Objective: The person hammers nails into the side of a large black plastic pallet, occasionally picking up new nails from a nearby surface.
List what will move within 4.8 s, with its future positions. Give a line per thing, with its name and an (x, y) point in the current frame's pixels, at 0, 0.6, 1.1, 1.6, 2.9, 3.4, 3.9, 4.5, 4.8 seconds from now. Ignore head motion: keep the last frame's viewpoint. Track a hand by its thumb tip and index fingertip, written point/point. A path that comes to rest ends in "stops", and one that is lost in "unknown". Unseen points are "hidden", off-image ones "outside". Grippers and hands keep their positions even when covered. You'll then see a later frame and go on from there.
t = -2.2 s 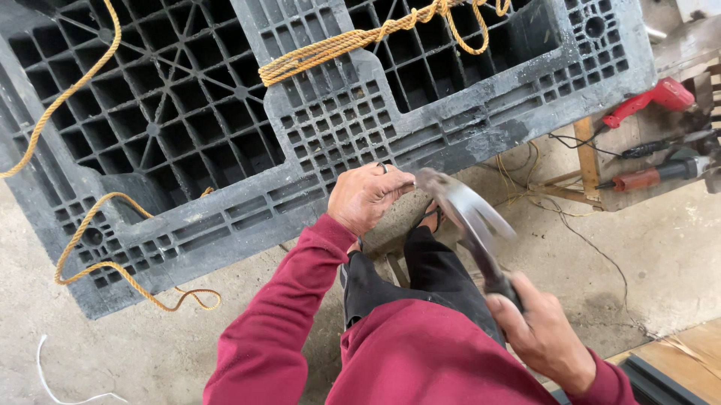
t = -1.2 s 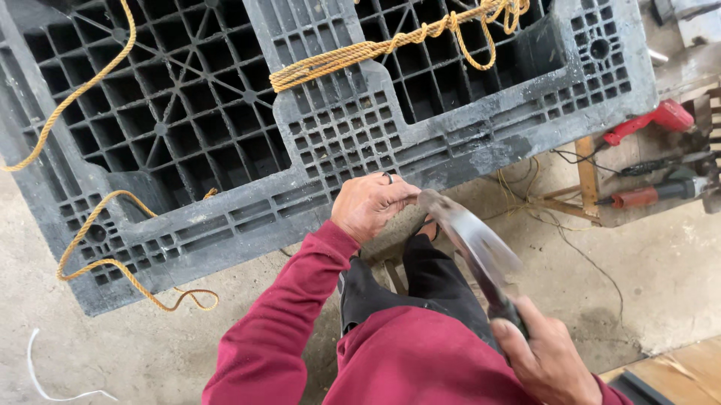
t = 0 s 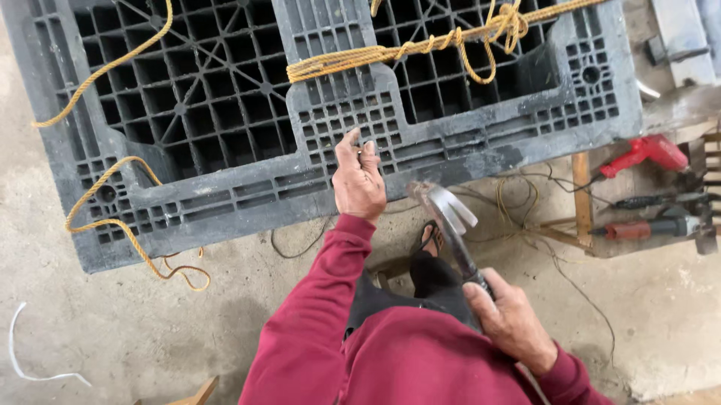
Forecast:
claw hammer with black grip: (460, 247) (550, 237) (669, 304) (673, 309) (671, 287) (460, 234) (525, 246) (540, 242) (531, 232)
left hand: (370, 146)/(356, 131) (359, 141)/(358, 141) (366, 142)/(360, 129) (359, 143)/(349, 127) (357, 149)/(351, 144) (360, 144)/(355, 142) (440, 187)/(448, 191) (426, 175)/(438, 193) (426, 184)/(438, 197)
right hand: (468, 287)/(473, 294) (513, 281)/(506, 290) (563, 303)/(541, 290) (579, 313)/(549, 305) (541, 280)/(533, 268) (464, 261)/(476, 265) (528, 279)/(524, 291) (548, 269)/(546, 281) (541, 264)/(538, 273)

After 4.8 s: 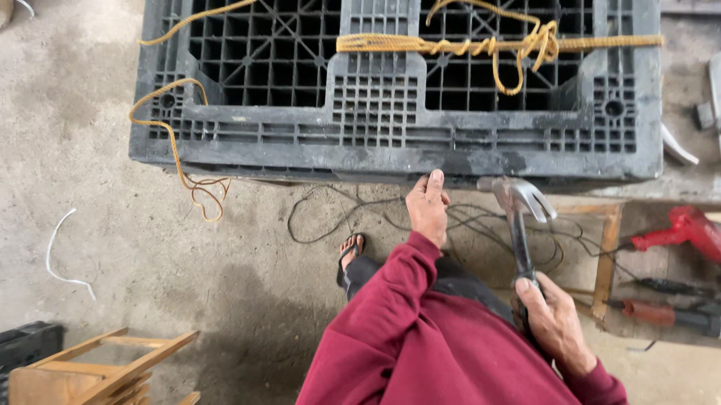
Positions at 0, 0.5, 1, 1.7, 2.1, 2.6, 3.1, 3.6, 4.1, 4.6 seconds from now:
claw hammer with black grip: (522, 250) (460, 215) (439, 224) (436, 228) (442, 224) (442, 230) (435, 228) (436, 221) (442, 232) (450, 230)
left hand: (433, 175)/(441, 192) (384, 216)/(393, 221) (394, 159)/(395, 154) (389, 158)/(394, 150) (391, 161)/(398, 152) stops
right hand: (522, 283)/(517, 293) (458, 241)/(471, 241) (429, 251)/(428, 260) (424, 255)/(424, 265) (430, 254)/(429, 264) (433, 261)/(436, 276) (429, 265)/(437, 272) (436, 259)/(445, 266) (433, 274)/(441, 264) (440, 271)/(444, 275)

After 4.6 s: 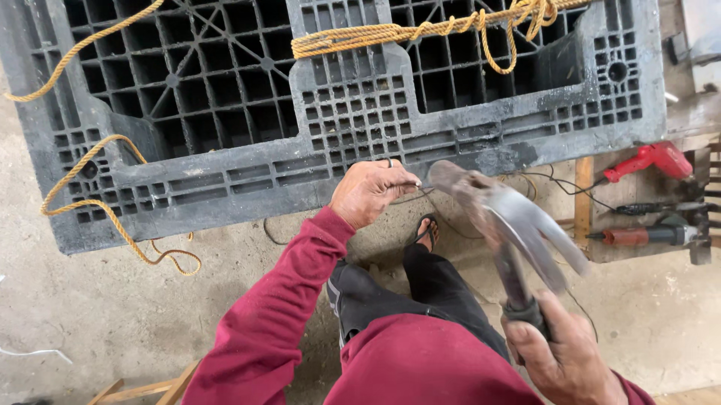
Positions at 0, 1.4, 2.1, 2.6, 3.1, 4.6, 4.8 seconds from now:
claw hammer with black grip: (509, 268) (474, 245) (603, 258) (673, 290) (680, 299) (402, 167) (388, 167)
left hand: (414, 194)/(419, 183) (411, 196)/(418, 186) (362, 135)/(346, 121) (353, 138)/(348, 123) (356, 135)/(353, 123) (380, 216)/(384, 209) (319, 183)/(330, 186)
right hand: (516, 324)/(515, 321) (490, 293)/(505, 300) (565, 324)/(557, 302) (598, 334)/(577, 304) (623, 355)/(596, 307) (363, 189)/(377, 176) (360, 199)/(356, 183)

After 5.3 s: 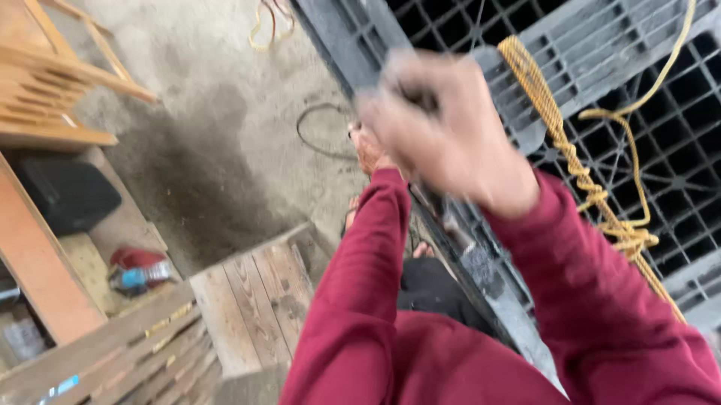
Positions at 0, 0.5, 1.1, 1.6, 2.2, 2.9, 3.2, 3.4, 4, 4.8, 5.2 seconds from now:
claw hammer with black grip: (442, 197) (467, 240) (511, 286) (500, 293) (508, 346) (427, 347) (428, 340) (430, 343) (431, 339) (409, 319) (393, 314)
small steel nail: hidden hidden hidden (465, 238) (368, 176) hidden hidden hidden hidden hidden hidden
left hand: (402, 110)/(378, 111) (362, 101)/(368, 110) (379, 107)/(373, 91) (450, 229)/(471, 225) (367, 178)/(376, 181) (375, 218)/(369, 223) (386, 212)/(382, 220) (383, 211)/(379, 217) (372, 225)/(374, 225) (355, 224)/(358, 225) (363, 233)/(366, 248)
right hand: (372, 109)/(400, 135) (505, 298)/(515, 295) (593, 278)/(588, 277) (660, 282)/(646, 281) outside outside/(395, 376) (403, 370)/(390, 336) (405, 376)/(392, 343) (406, 369)/(394, 339) (365, 349)/(379, 344) (340, 326)/(353, 324)

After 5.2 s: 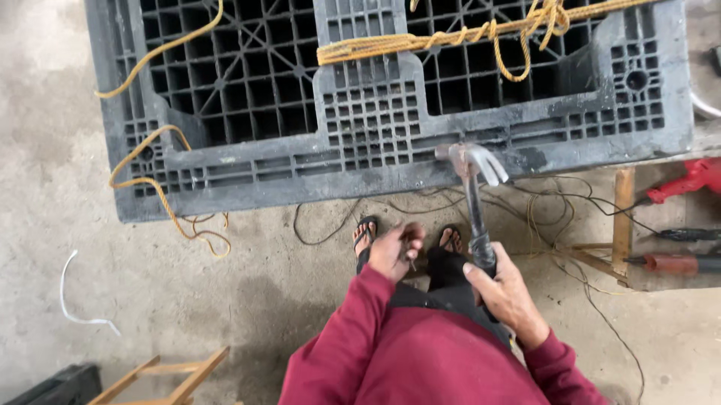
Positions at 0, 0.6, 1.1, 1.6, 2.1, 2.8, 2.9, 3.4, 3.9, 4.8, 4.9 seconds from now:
claw hammer with black grip: (477, 219) (460, 253) (461, 260) (452, 257) (453, 256) (466, 267) (467, 263) (465, 260) (460, 268) (472, 273) (473, 274)
small steel nail: (408, 256) (407, 229) (406, 196) (404, 195) (405, 195) (406, 198) stops
left hand: (402, 221)/(417, 225) (374, 232)/(383, 237) (406, 199)/(408, 188) (403, 195)/(406, 184) (404, 199)/(407, 188) (405, 196)/(409, 188) stops
right hand: (468, 268)/(471, 258) (455, 299)/(460, 292) (453, 299)/(459, 299) (449, 291)/(454, 301) (449, 293)/(451, 301) (467, 315)/(468, 313) (469, 317)/(468, 313) (467, 309)/(463, 305) (464, 315)/(472, 306) (479, 325)/(489, 312) (476, 323)/(487, 316)

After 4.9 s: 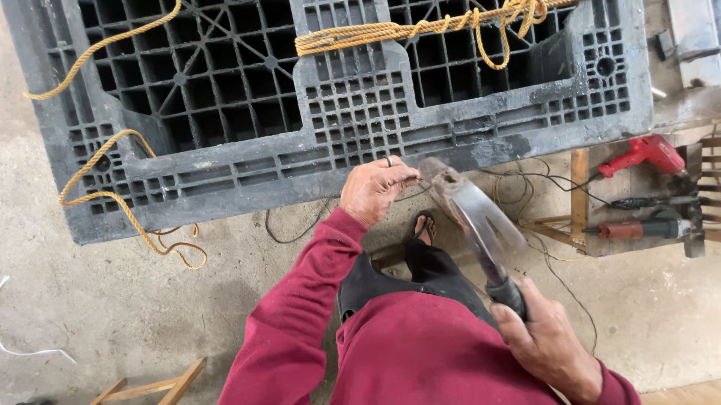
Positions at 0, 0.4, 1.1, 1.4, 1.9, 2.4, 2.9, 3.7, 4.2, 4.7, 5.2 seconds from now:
claw hammer with black grip: (487, 254) (469, 241) (469, 241) (514, 271) (520, 265) (496, 243) (466, 246) (469, 231) (519, 254) (535, 245) (568, 253)
small steel nail: (418, 180) (413, 178) (413, 183) (413, 185) (413, 185) (408, 183) (403, 186) hidden hidden hidden hidden
left hand: (411, 182)/(419, 173) (409, 183)/(418, 177) (376, 139)/(363, 116) (360, 143)/(344, 124) (361, 144)/(345, 125) (408, 190)/(403, 177) (408, 190)/(393, 182) (344, 142)/(342, 133) (336, 139)/(333, 138) (328, 138)/(326, 130) (334, 138)/(331, 130)
right hand: (496, 304)/(504, 294) (490, 296)/(493, 288) (496, 290)/(501, 284) (497, 292)/(498, 285) (516, 311)/(508, 302) (503, 295)/(496, 296) (486, 290)/(495, 299) (489, 284)/(496, 297) (506, 296)/(500, 300) (511, 296)/(503, 291) (533, 298)/(524, 285)

